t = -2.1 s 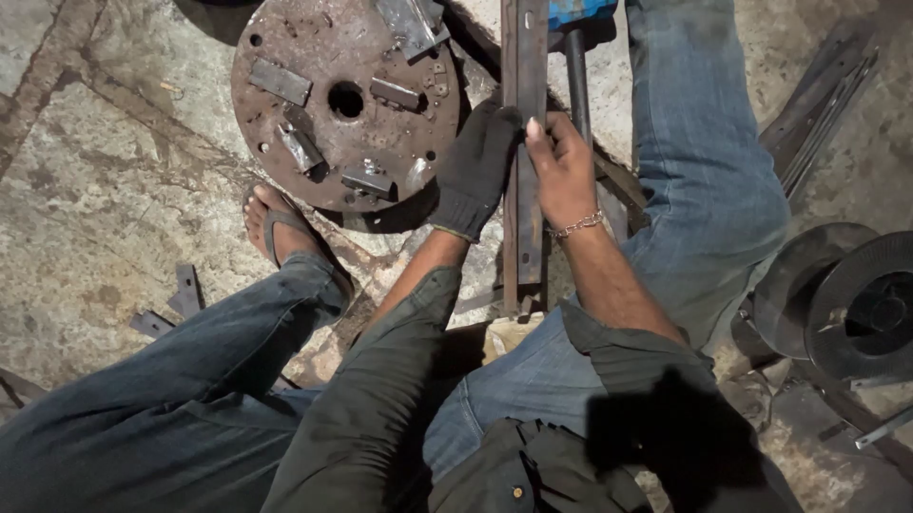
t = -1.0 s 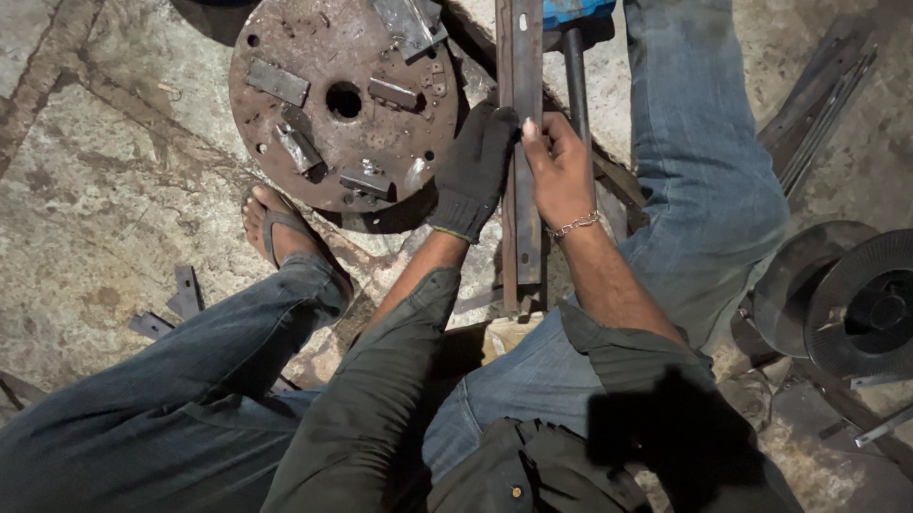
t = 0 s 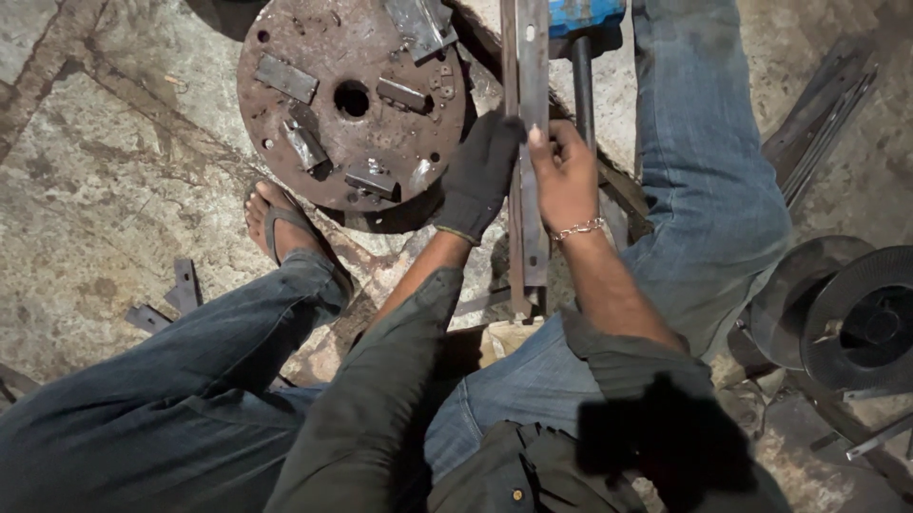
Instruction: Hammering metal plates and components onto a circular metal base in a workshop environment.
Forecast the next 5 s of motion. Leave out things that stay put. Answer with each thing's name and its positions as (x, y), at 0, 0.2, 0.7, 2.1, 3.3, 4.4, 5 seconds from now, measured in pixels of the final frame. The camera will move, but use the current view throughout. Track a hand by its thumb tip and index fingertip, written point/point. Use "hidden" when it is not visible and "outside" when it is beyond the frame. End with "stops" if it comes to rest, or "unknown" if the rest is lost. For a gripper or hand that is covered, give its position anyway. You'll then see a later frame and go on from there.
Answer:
grey flat steel strip with slotted holes: (535, 143) (542, 132) (494, 150) (377, 119) (370, 141) (392, 142) (392, 142)
long rusty metal bar: (514, 148) (499, 169) (470, 210) stops
blue-headed sledge hammer: (583, 83) (583, 83) (583, 83) (565, 72) (452, 93) (443, 120) (450, 112)
left hand: (509, 126)/(502, 114) (510, 167)/(494, 169) (506, 217)/(505, 208) (359, 176)/(352, 168) (381, 196)/(367, 198) (380, 174)/(377, 172) (396, 171)/(384, 168)
right hand: (530, 135)/(533, 140) (531, 143)/(544, 128) (511, 165)/(500, 143) (565, 117)/(589, 106) (459, 141)/(486, 145) (458, 156)/(487, 157) (462, 151)/(489, 149)

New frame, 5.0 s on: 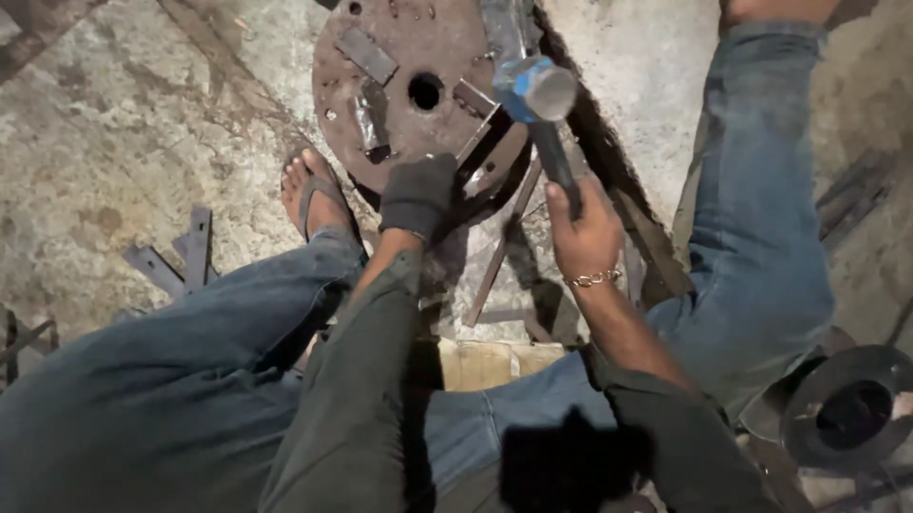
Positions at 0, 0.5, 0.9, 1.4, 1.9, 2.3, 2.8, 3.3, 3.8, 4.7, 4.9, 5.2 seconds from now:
grey flat steel strip with slotted holes: (464, 152) (454, 155) (453, 156) (459, 158) (473, 138) (458, 151) (457, 150) (468, 155) (541, 201) (599, 216) (599, 203) (592, 214)
long rusty metal bar: (506, 234) (506, 234) (506, 234) (506, 234) (506, 234) (506, 234) (506, 234) (506, 234) (506, 234) (517, 211) stops
blue-headed sledge hammer: (549, 147) (584, 124) (557, 135) (538, 151) (558, 141) (556, 133) (557, 128) (615, 116) (648, 148) (644, 156) stops
left hand: (460, 183)/(447, 176) (431, 195)/(425, 196) (415, 198)/(417, 196) (448, 196)/(432, 187) (460, 161)/(455, 158) (433, 182)/(430, 182) (423, 194)/(421, 195) (435, 203)/(433, 198) (532, 217)/(516, 205) (538, 235)/(517, 227) (529, 246)/(517, 237) (530, 254)/(514, 240)
right hand: (551, 187)/(567, 189) (574, 174)/(584, 181) (558, 182)/(578, 185) (543, 190)/(559, 194) (550, 188)/(568, 186) (555, 177)/(567, 174) (558, 173)/(571, 170) (605, 151)/(625, 165) (644, 177)/(662, 170) (598, 212)/(609, 193) (595, 208)/(616, 181) (591, 210)/(610, 184)

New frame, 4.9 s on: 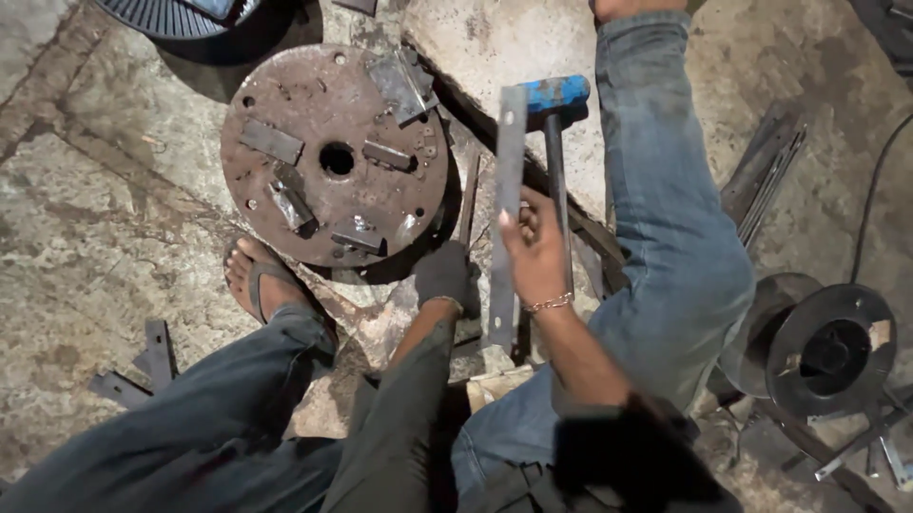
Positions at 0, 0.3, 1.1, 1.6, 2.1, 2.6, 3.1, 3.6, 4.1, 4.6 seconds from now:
grey flat steel strip with slotted holes: (506, 217) (502, 228) (516, 199) (518, 196) (524, 193) (523, 193) (523, 190) (519, 199) (521, 212) (514, 226)
long rusty metal bar: (464, 239) (464, 244) (488, 176) (493, 174) (499, 177) (499, 176) (498, 177) (493, 183) (498, 204) (487, 208)
left hand: (473, 269)/(460, 263) (472, 277)/(456, 268) (491, 173)/(494, 169) (492, 172)/(498, 170) (500, 176)/(504, 170) (498, 177)/(502, 172) (497, 176)/(499, 169) (492, 182)/(495, 175) (602, 191)/(601, 164) (572, 189)/(573, 166)
right hand: (503, 222)/(517, 193) (499, 226)/(511, 197) (518, 187)/(522, 163) (518, 185)/(521, 163) (516, 191)/(513, 172) (518, 189)/(515, 170) (523, 184)/(515, 168) (518, 191)/(511, 177) (510, 206)/(514, 190) (505, 211)/(511, 192)

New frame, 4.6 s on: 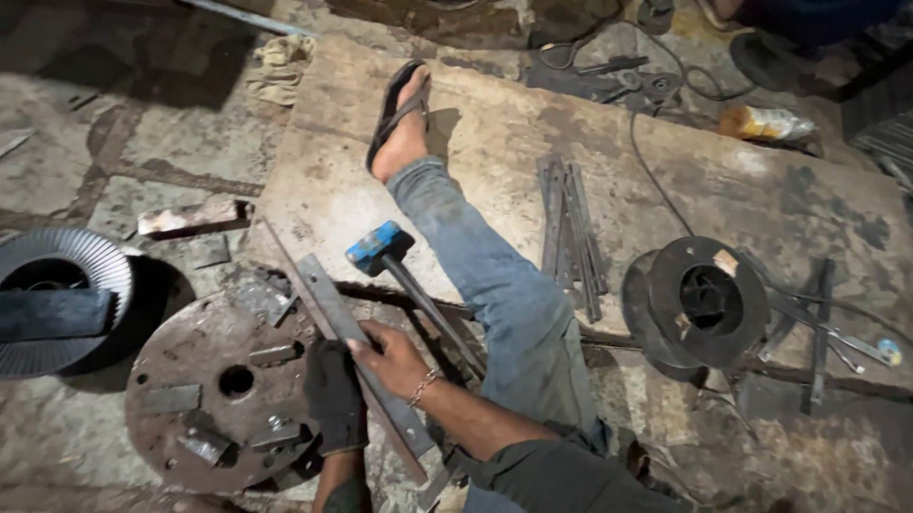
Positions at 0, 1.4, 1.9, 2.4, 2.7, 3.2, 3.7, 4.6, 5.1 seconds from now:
grey flat steel strip with slotted holes: (364, 353) (382, 346) (375, 332) (365, 323) (366, 315) (364, 315) (371, 311) (354, 323) (356, 319)
long rusty metal bar: (344, 349) (360, 339) (352, 330) (338, 317) (335, 304) (337, 305) (334, 309) (331, 317) (336, 318)
left hand: (386, 304)/(381, 287) (413, 302)/(412, 290) (341, 328)/(343, 319) (329, 326)/(334, 315) (332, 321)/(339, 309) (331, 319)/(334, 308) (330, 316)/(336, 306) (320, 319)/(329, 312) (326, 321)/(326, 308)
right hand: (352, 346)/(357, 327) (367, 334)/(374, 314) (366, 319)/(367, 309) (359, 315)/(354, 303) (364, 309)/(359, 297) (357, 310)/(351, 300) (361, 303)/(363, 293) (345, 325)/(349, 285) (348, 323)/(348, 285)

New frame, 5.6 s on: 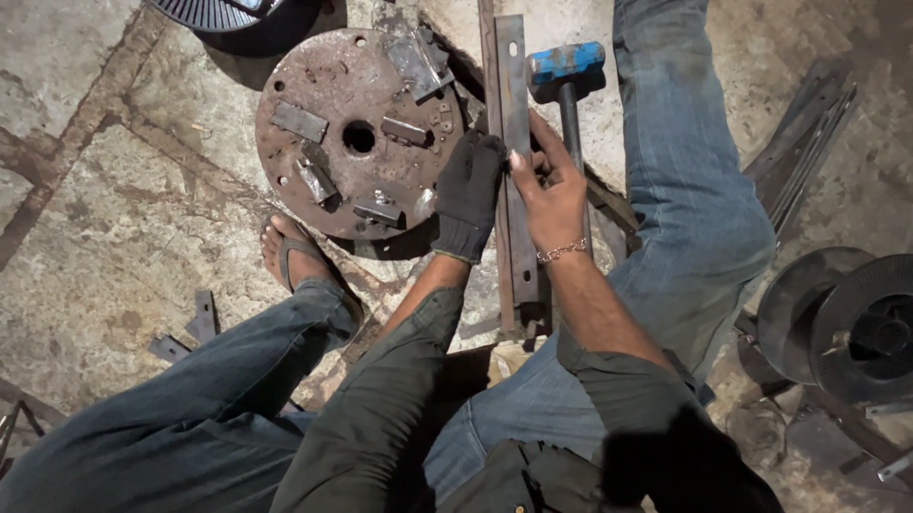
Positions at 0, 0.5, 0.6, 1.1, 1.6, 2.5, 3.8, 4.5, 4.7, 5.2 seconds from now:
grey flat steel strip with slotted holes: (518, 160) (518, 162) (517, 162) (519, 162) (515, 163) (515, 158) (488, 179) (372, 167) (377, 166) (389, 163)
long rusty metal bar: (498, 148) (496, 149) (495, 150) (498, 151) (496, 152) (495, 152) hidden (474, 242) stops
blue-headed sledge hammer: (571, 130) (571, 130) (571, 130) (571, 130) (571, 130) (571, 130) (571, 130) (547, 114) (554, 116) (442, 120)
left hand: (487, 145)/(489, 133) (487, 148)/(495, 143) (486, 148)/(493, 142) (488, 146)/(495, 138) (487, 144)/(498, 138) (484, 142)/(495, 137) (483, 224)/(483, 207) (368, 207)/(355, 196) (381, 208)/(363, 201) (404, 193)/(382, 187)
right hand: (511, 161)/(533, 114) (512, 162)/(531, 115) (511, 163)/(530, 116) (516, 167)/(529, 116) (512, 169)/(529, 118) (508, 166)/(528, 116) (498, 192)/(482, 174) (529, 154)/(561, 134) (550, 152)/(574, 133) (449, 162)/(475, 163)

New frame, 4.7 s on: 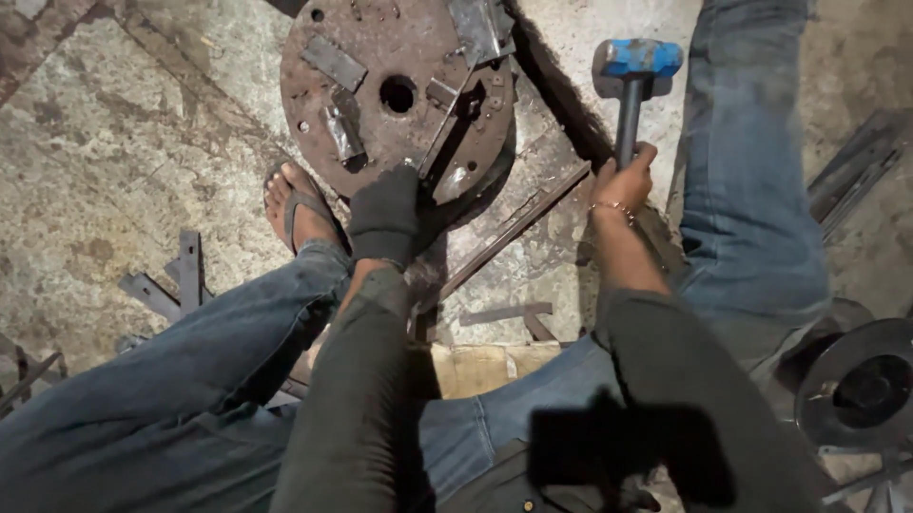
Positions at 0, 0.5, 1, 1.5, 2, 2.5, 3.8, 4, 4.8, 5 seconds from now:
grey flat steel strip with slotted holes: (435, 145) (455, 147) (448, 168) (443, 151) (437, 162) (446, 156) (468, 169) (488, 188) (638, 179) (635, 205)
long rusty metal bar: (504, 238) (504, 238) (504, 238) (504, 238) (504, 238) (504, 238) (504, 238) (504, 238) (504, 238) (538, 229)
blue-headed sledge hammer: (628, 121) (543, 119) (497, 160) (520, 130) (510, 142) (506, 146) (616, 104) (645, 110) (683, 154) (683, 154)
left hand: (431, 194)/(411, 182) (466, 184)/(442, 172) (441, 189)/(434, 185) (429, 193)/(418, 190) (422, 189)/(416, 185) (455, 187)/(434, 171) (458, 215)/(447, 207) (496, 221)/(476, 214) (576, 252)/(551, 239) (539, 251)/(531, 253)
right hand: (612, 159)/(644, 144) (544, 170)/(561, 170) (505, 197)/(530, 195) (527, 175)/(547, 173) (513, 188)/(535, 185) (512, 194)/(532, 184) (605, 142)/(629, 143) (637, 148)/(659, 135) (632, 175)/(637, 157) (643, 200)/(615, 203)

